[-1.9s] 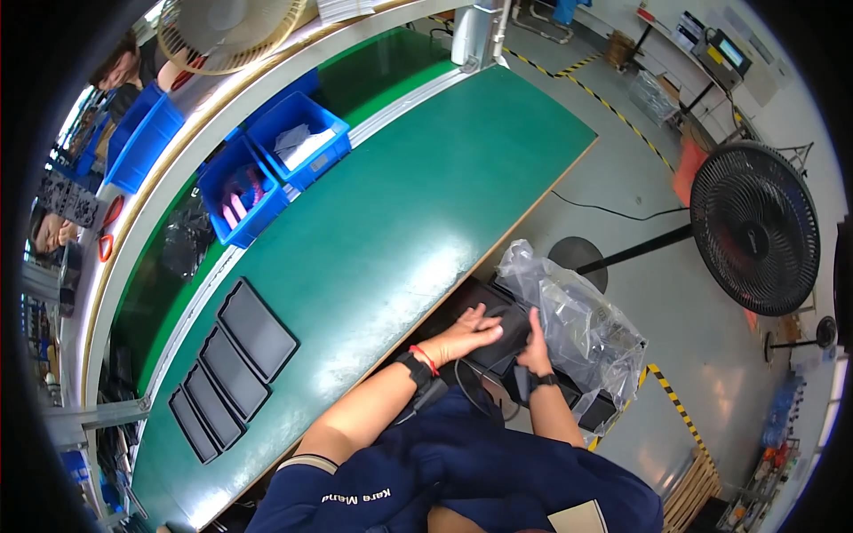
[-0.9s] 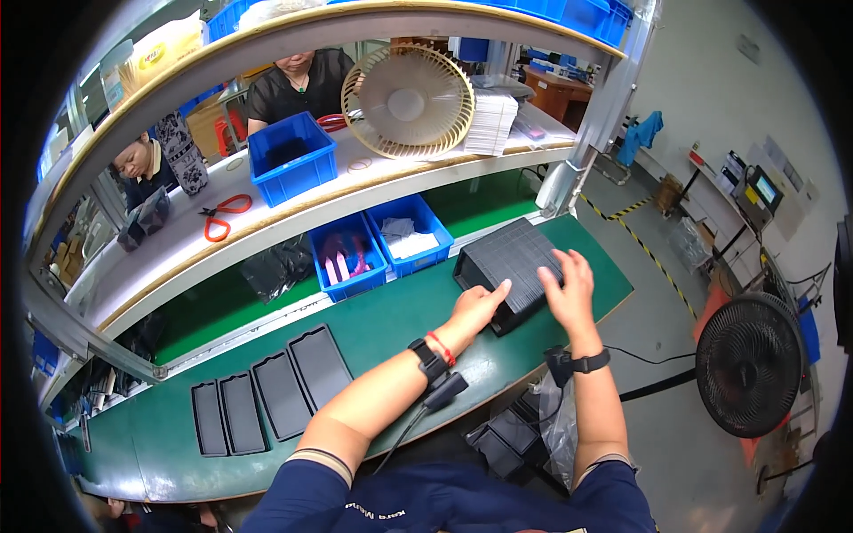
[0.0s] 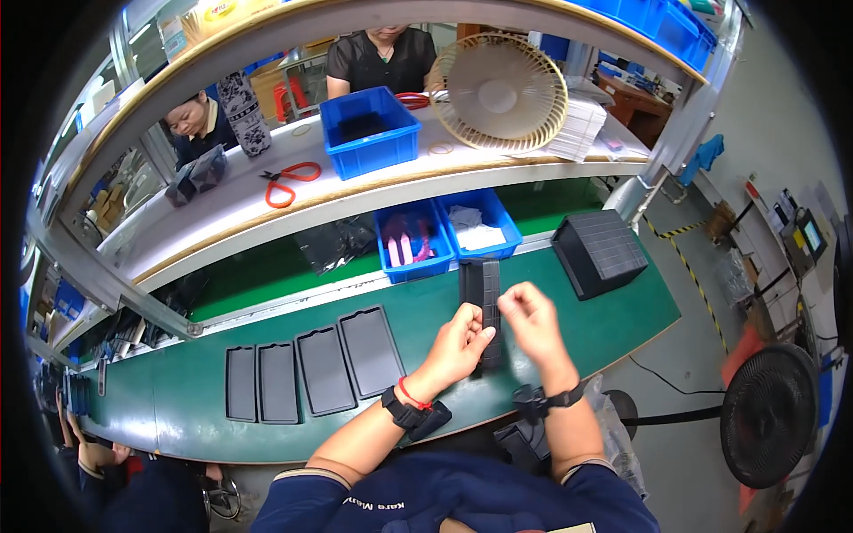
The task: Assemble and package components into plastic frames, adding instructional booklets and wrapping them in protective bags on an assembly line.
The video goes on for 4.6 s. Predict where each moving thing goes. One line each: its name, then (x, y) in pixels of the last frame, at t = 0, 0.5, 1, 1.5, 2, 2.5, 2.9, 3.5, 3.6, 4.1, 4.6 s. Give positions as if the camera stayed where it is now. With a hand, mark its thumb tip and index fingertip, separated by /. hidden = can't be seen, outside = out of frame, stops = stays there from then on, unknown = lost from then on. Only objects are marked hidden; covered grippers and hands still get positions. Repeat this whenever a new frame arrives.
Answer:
black plastic tray: (469, 300) (452, 329) (451, 342) (434, 343) (345, 363) (334, 359) stops
black plastic tray: hidden hidden hidden hidden hidden (446, 361) (440, 360) (457, 327) (458, 313) (442, 308) (418, 339)
black plastic tray: (490, 313) (462, 331) (470, 342) (536, 326) (469, 342) (463, 355) (484, 346) (537, 338) (552, 337) (538, 342) (537, 345)
left hand: (492, 332)/(486, 322) (449, 310)/(448, 307) (452, 315)/(451, 320) (470, 339)/(452, 330) (367, 385)/(359, 350) (448, 324)/(440, 344) (448, 313)/(436, 322) (454, 357)/(452, 348) (453, 349)/(441, 347) (450, 347)/(442, 306) (400, 343)/(394, 334)
right hand: (502, 300)/(508, 300) (461, 333)/(470, 331) (487, 306)/(490, 314) (581, 294)/(574, 297) (493, 303)/(493, 311) (478, 310)/(476, 320) (504, 302)/(503, 313) (580, 305)/(572, 309) (599, 304)/(588, 308) (580, 307)/(572, 311) (578, 308)/(570, 313)

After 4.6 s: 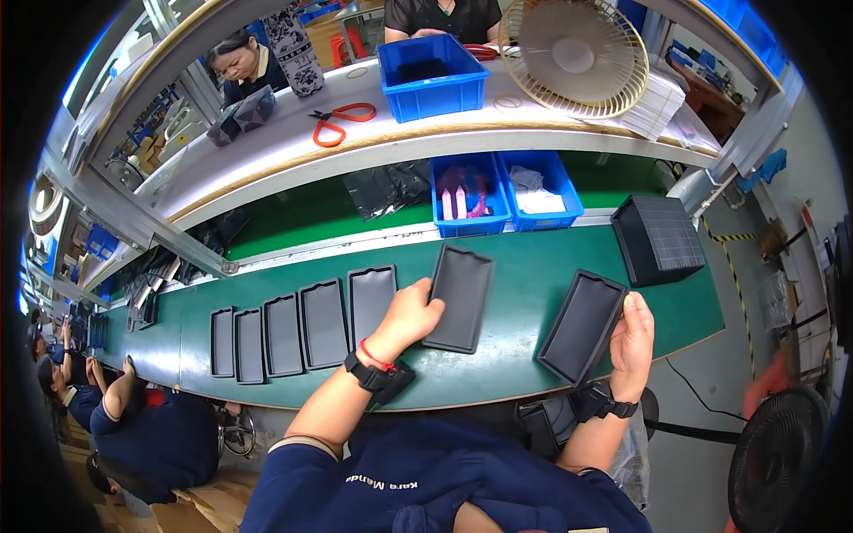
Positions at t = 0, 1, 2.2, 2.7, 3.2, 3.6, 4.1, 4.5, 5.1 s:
black plastic tray: (458, 298) (468, 275) (420, 301) stops
black plastic tray: hidden hidden (512, 320) (476, 307) stops
black plastic tray: hidden hidden (563, 318) (556, 326) (522, 295) (513, 296) stops
black plastic tray: (581, 326) (548, 323) (579, 321) (614, 329) (578, 314) (566, 302) stops
bundle of pink strap packets: (461, 197) (461, 197) (461, 197) (461, 197) (461, 197) (461, 197) (461, 197) (459, 203) (424, 225)
left hand: (439, 302)/(434, 291) (471, 301)/(466, 256) (545, 284)/(527, 290) (583, 291)/(568, 304) (539, 324)/(531, 298) (300, 324)/(269, 304) (245, 350)/(223, 346) (235, 354)/(209, 346) (342, 333)/(351, 312)
right hand: (628, 295)/(618, 299) (585, 283)/(580, 295) (606, 279)/(599, 290) (653, 299)/(645, 301) (591, 309)/(607, 279) (512, 229)/(517, 200) (462, 212)/(464, 189) (469, 211)/(463, 188) (443, 215)/(440, 198)

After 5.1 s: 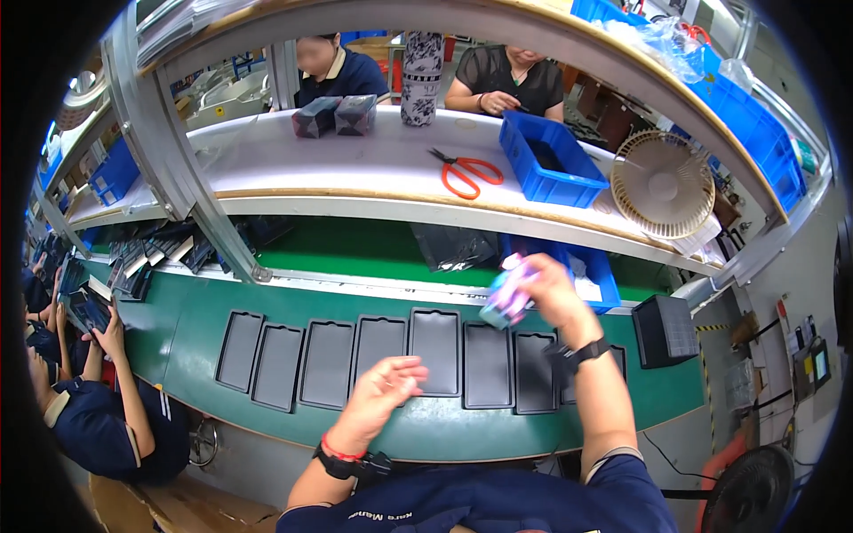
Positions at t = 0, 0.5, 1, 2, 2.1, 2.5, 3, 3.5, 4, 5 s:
bundle of pink strap packets: (509, 293) (278, 401) (249, 412) (265, 391) (287, 385) (330, 369) (391, 356) (445, 354) (495, 355) (519, 255)
pink strap packet: hidden (299, 334) (236, 350) stops
pink strap packet: hidden hidden (262, 402) (276, 366) stops
pink strap packet: hidden hidden hidden (295, 395) (322, 388) (376, 368) (377, 363) stops
left hand: (413, 382)/(419, 360) (288, 396)/(300, 378) (268, 408)/(266, 399) (291, 393)/(278, 375) (317, 390)/(303, 372) (350, 374)/(344, 358) (416, 368)/(410, 353) (463, 371)/(458, 352) (508, 374)/(506, 358) (515, 261)/(504, 230)
right hand: (517, 285)/(515, 268) (297, 330)/(303, 326) (254, 399)/(263, 384) (330, 351)/(331, 331) (326, 367)/(333, 354) (386, 345)/(397, 328) (432, 353)/(445, 346) (480, 358)/(492, 356) (517, 368)/(523, 368) (603, 320)/(615, 316)

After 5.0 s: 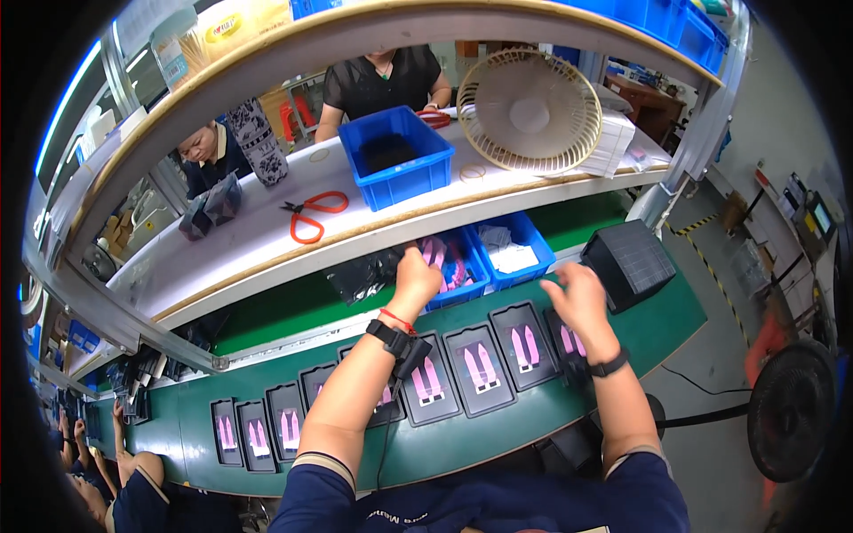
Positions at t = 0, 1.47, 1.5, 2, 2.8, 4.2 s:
bundle of pink strap packets: (435, 256) (441, 277) stops
stack of white leaflets: (510, 255) (419, 385) (414, 385) (265, 441) (252, 446) (258, 451)
white leaflet: hidden hidden hidden (282, 423) (227, 430) (227, 430)
left hand: (432, 263)/(411, 237) (408, 361)/(429, 352) (401, 369)/(425, 359) (260, 438)/(263, 422) (263, 447)/(254, 439) (261, 454)/(254, 445)
right hand: (546, 288)/(560, 278) (428, 360)/(413, 346) (413, 371)/(397, 356) (287, 410)/(282, 399) (257, 437)/(254, 428) (268, 438)/(258, 426)

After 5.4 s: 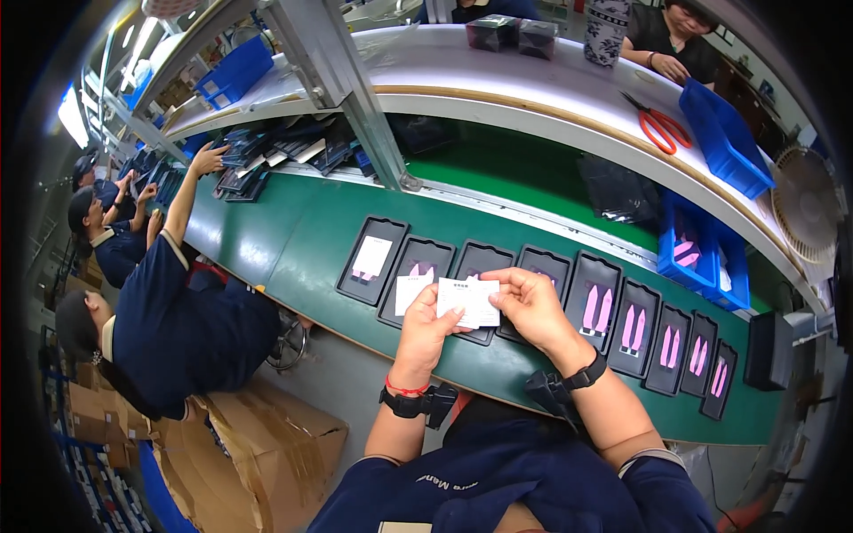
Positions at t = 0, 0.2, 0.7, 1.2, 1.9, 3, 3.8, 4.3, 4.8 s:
stack of white leaflets: (461, 302) (477, 305) (520, 304) (537, 301) (534, 301) (625, 329) (642, 331) (659, 347) (670, 349)
white leaflet: (482, 302) (513, 309) (467, 298) stops
white leaflet: hidden hidden (537, 307) (582, 307) hidden (484, 304) stops
white leaflet: hidden hidden hidden hidden (577, 315) (552, 303) stops
white leaflet: hidden hidden hidden hidden hidden hidden hidden (654, 352) (674, 359)
left hand: (461, 307)/(457, 288) (480, 309)/(477, 293) (522, 309)/(520, 292) (538, 307)/(535, 291) (532, 306)/(528, 289) (621, 334)/(625, 316) (639, 335)/(644, 319) (658, 351)/(663, 339) (670, 350)/(674, 340)
right hand: (488, 299)/(480, 283) (513, 302)/(514, 288) (552, 305)/(550, 287) (591, 302)/(600, 298) (596, 317)/(604, 308) (644, 339)/(648, 319) (676, 346)/(680, 337) (672, 359)/(680, 345) (694, 367)/(694, 368)

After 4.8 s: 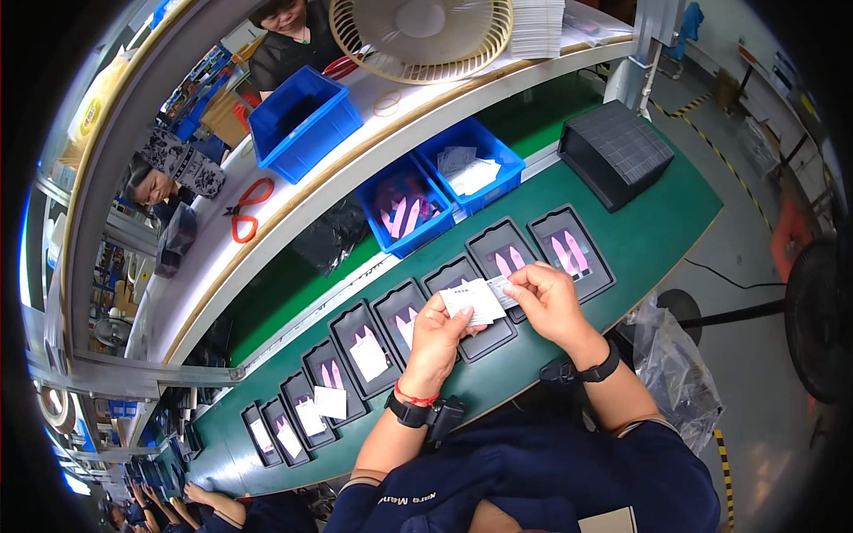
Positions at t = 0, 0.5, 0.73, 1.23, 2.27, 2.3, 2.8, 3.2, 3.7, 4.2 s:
stack of white leaflets: (471, 304) (474, 297) (469, 285) (491, 288) hidden hidden hidden hidden hidden hidden
white leaflet: (501, 292) (515, 284) (517, 276) (509, 281) (493, 290) stops
white leaflet: hidden hidden hidden (525, 280) (554, 271) (545, 273) hidden hidden hidden (547, 262)
shiny dark plastic bag: hidden hidden hidden hidden (344, 231) (336, 238) (308, 255) (221, 429) (243, 431) (245, 435)
shiny dark plastic bag: hidden hidden hidden hidden hidden hidden hidden (339, 220) (264, 337) (275, 435)
left hand: (468, 307)/(469, 290) (472, 302)/(472, 289) (465, 292)/(461, 272) (491, 291)/(490, 272) (341, 258)/(330, 230) (339, 261)/(324, 228) (307, 278)/(315, 260) (234, 441)/(229, 428) (283, 448)/(264, 433) (274, 452)/(265, 436)
right hand: (511, 290)/(515, 290) (529, 280)/(537, 281) (525, 272)/(523, 255) (532, 278)/(537, 277) (556, 263)/(572, 242) (552, 264)/(568, 243) (382, 277)/(369, 265) (374, 229)/(332, 230) (291, 341)/(272, 339) (306, 468)/(306, 448)

